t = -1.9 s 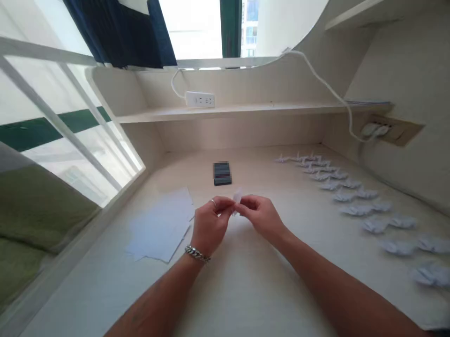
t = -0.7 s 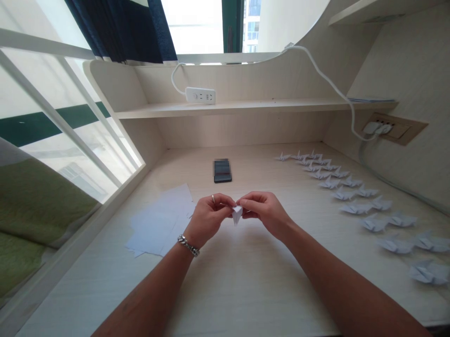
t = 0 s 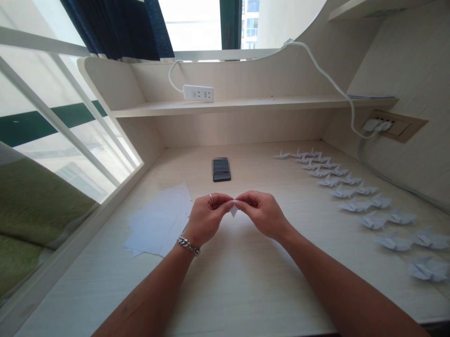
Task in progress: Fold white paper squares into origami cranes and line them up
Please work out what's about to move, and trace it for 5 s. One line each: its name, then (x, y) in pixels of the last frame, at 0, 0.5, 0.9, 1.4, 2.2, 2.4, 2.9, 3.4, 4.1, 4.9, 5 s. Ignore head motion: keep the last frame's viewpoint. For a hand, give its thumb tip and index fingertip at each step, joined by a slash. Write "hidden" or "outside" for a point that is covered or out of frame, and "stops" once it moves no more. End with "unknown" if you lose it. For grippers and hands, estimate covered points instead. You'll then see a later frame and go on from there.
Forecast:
white origami crane: (233, 208) (232, 211) (234, 200) (236, 204) (235, 198) (236, 198) (230, 199) (234, 195) (235, 199) (235, 203) (236, 203)
left hand: (236, 203)/(235, 203) (233, 203)/(234, 207) (241, 203)/(237, 202) (238, 205)/(238, 207) (230, 198)/(230, 195) (231, 197)/(227, 191) (233, 201)/(223, 193) (237, 202)/(233, 199) (236, 201)/(233, 201) stops
right hand: (234, 203)/(233, 203) (233, 206)/(233, 208) (238, 197)/(238, 199) (236, 201)/(237, 204) (240, 195)/(241, 197) (241, 194)/(242, 196) (235, 204)/(235, 202) (234, 205)/(235, 199) (235, 201)/(235, 199) stops

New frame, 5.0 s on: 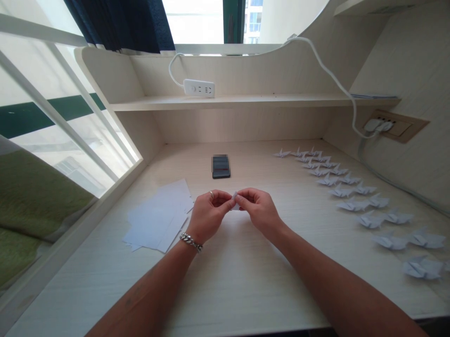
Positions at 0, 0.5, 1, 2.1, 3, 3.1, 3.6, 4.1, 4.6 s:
white origami crane: (235, 200) (236, 206) (232, 195) (234, 198) (235, 203) (235, 203) (234, 207) stops
left hand: (237, 201)/(232, 200) (240, 203)/(235, 204) (238, 200)/(233, 200) (236, 198)/(237, 198) (238, 198)/(235, 204) (238, 197)/(235, 203) (239, 201)/(236, 207) (240, 204)/(239, 210) (239, 201)/(238, 205)
right hand: (235, 196)/(234, 198) (235, 197)/(235, 201) (231, 203)/(237, 196) (235, 197)/(235, 195) (236, 200)/(238, 196) (236, 201)/(237, 197) (242, 202)/(238, 203) stops

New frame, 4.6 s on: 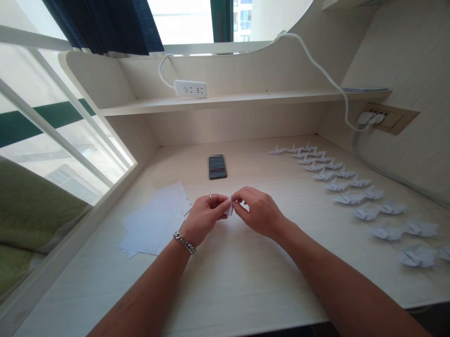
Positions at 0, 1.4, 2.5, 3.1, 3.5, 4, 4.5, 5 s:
white origami crane: (229, 207) (229, 199) (230, 197) (231, 202) (223, 200) (218, 201) (215, 196) (226, 204)
left hand: (235, 202)/(234, 206) (231, 195)/(228, 198) (235, 196)/(229, 192) (233, 201)/(225, 198) (226, 197)/(223, 195) (221, 196)/(219, 197) (217, 193)/(214, 194) (228, 201)/(224, 201)
right hand: (235, 202)/(233, 204) (232, 199)/(231, 201) (234, 196)/(233, 202) (233, 195)/(234, 199) (237, 184)/(233, 185) (217, 162)/(219, 165) (223, 173)/(221, 183) (228, 199)/(230, 204)

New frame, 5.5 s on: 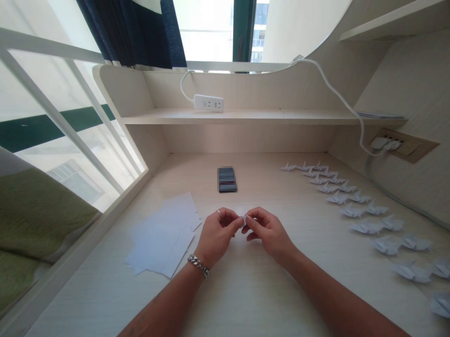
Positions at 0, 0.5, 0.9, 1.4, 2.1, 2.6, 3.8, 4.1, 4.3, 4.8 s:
left hand: (245, 218)/(238, 221) (243, 216)/(241, 222) (242, 217)/(238, 213) (240, 220)/(242, 217) (242, 219)/(241, 224) (245, 219)/(242, 226) (245, 217)/(243, 230) (248, 220)/(245, 234) (249, 220)/(244, 234) (247, 216)/(247, 228)
right hand: (245, 217)/(247, 222) (246, 219)/(246, 224) (247, 215)/(246, 221) (247, 221)/(243, 222) (244, 220)/(245, 233) (246, 222)/(246, 233) (252, 218)/(253, 230) (251, 220)/(252, 231) (251, 219)/(252, 230) (256, 215)/(253, 226)

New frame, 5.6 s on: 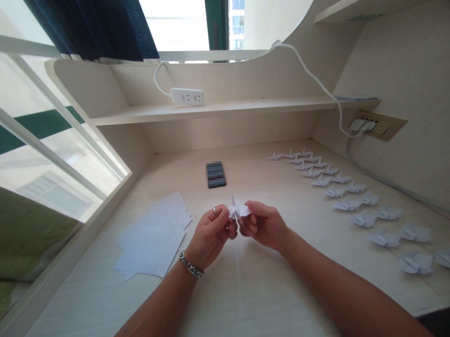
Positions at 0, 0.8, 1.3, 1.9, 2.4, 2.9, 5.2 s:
white origami crane: (237, 211) (237, 212) (238, 209) (237, 211) (232, 202) (236, 202) (258, 157)
right hand: (248, 203)/(256, 223) (239, 205)/(246, 217) (243, 201)/(248, 213) (242, 201)/(246, 213) (247, 196)/(250, 207) (241, 205)/(241, 209) (261, 157)/(261, 159)

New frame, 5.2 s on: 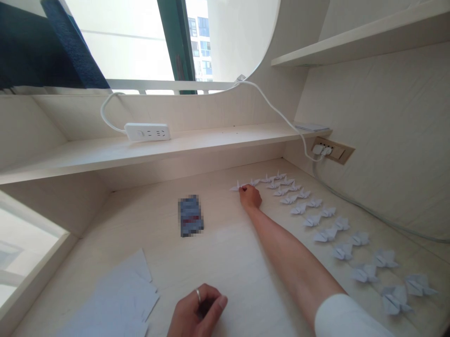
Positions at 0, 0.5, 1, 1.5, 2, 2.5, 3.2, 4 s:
white paper square: (112, 305) (112, 305) (112, 305) (112, 305) (112, 305) (112, 305) (112, 305) outside
right hand: (241, 188)/(242, 190) (241, 189)/(241, 190) (240, 191)/(242, 190) (234, 221)/(233, 220) (219, 269)/(217, 266) (219, 273)/(218, 269) (219, 275)/(218, 273) (219, 276)/(217, 274)

